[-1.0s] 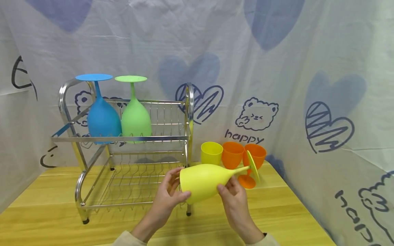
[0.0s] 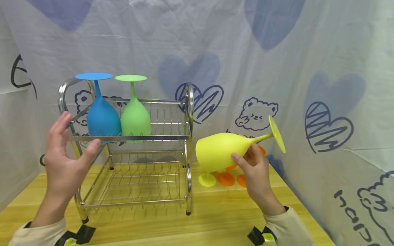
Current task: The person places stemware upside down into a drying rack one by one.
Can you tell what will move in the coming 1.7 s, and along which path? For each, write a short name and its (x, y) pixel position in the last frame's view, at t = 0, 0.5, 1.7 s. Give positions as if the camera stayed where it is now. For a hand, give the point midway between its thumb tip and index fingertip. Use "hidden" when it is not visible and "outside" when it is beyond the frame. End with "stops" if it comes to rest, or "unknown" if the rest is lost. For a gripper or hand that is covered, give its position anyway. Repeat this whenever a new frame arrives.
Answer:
yellow plastic goblet: (228, 150) (230, 124) (180, 99)
left hand: (90, 129) (60, 116) (73, 123)
right hand: (231, 145) (234, 119) (181, 90)

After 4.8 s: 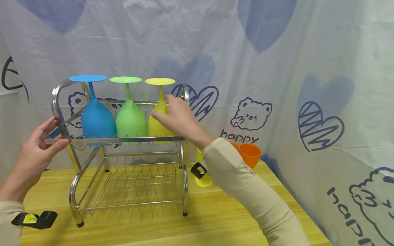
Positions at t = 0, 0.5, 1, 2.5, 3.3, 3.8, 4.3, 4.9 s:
orange plastic goblet: (250, 157) (250, 157) (250, 157) (249, 160) (238, 163) (224, 173) (210, 182) (196, 192)
left hand: (68, 128) (63, 136) (76, 153) (123, 180) (140, 178) (156, 176) (172, 179) (185, 185)
right hand: (160, 105) (211, 95) (244, 120) (248, 157) (237, 160) (221, 169) (207, 179) (193, 189)

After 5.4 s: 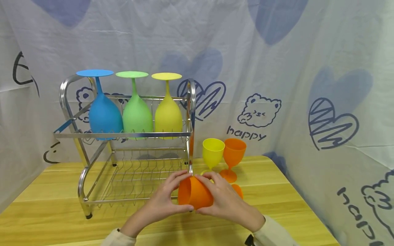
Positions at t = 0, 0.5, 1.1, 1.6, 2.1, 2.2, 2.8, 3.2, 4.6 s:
orange plastic goblet: (198, 192) (199, 187) (191, 173) (195, 176) (196, 178) (196, 179) (198, 179) (200, 181) (179, 179)
left hand: (193, 186) (187, 180) (171, 169) (176, 171) (176, 172) (176, 172) (158, 173) (108, 168) (89, 176)
right hand: (194, 190) (198, 183) (204, 180) (204, 171) (203, 173) (203, 173) (202, 173) (201, 175) (180, 174)

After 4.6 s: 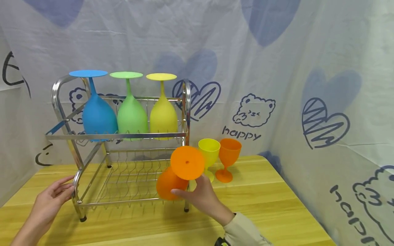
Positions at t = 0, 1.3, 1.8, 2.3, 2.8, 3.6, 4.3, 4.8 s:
orange plastic goblet: (174, 180) (127, 175) (118, 177) (113, 178) (110, 178) (115, 181) (111, 178) (111, 178)
right hand: (176, 175) (129, 171) (121, 170) (116, 171) (113, 171) (118, 171) (110, 170) (112, 168)

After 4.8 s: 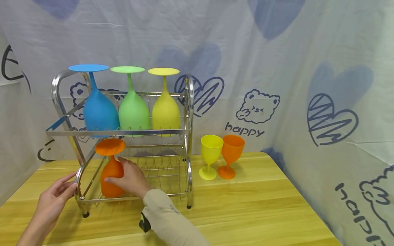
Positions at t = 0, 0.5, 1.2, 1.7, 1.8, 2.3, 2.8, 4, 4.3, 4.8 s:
orange plastic goblet: (232, 150) (232, 150) (232, 150) (232, 150) (232, 150) (232, 150) (232, 151) (232, 161) (224, 165) (214, 168)
left hand: (83, 175) (84, 174) (84, 174) (80, 171) (82, 172) (105, 177) (125, 180) (136, 173) (145, 171) (163, 170)
right hand: (114, 165) (125, 160) (157, 165) (206, 153) (215, 149) (237, 143) (233, 147) (231, 156) (224, 162) (213, 166)

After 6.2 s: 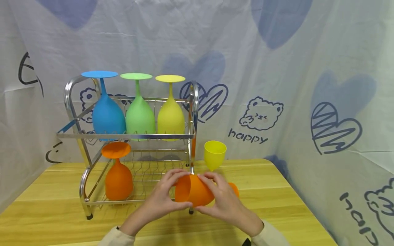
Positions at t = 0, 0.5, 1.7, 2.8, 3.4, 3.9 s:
orange plastic goblet: (196, 191) (197, 185) (196, 179) (198, 180) (196, 181) (188, 178)
left hand: (191, 185) (185, 179) (176, 174) (132, 173) (83, 172) (88, 174)
right hand: (195, 188) (202, 186) (203, 171) (201, 173) (197, 174) (187, 173)

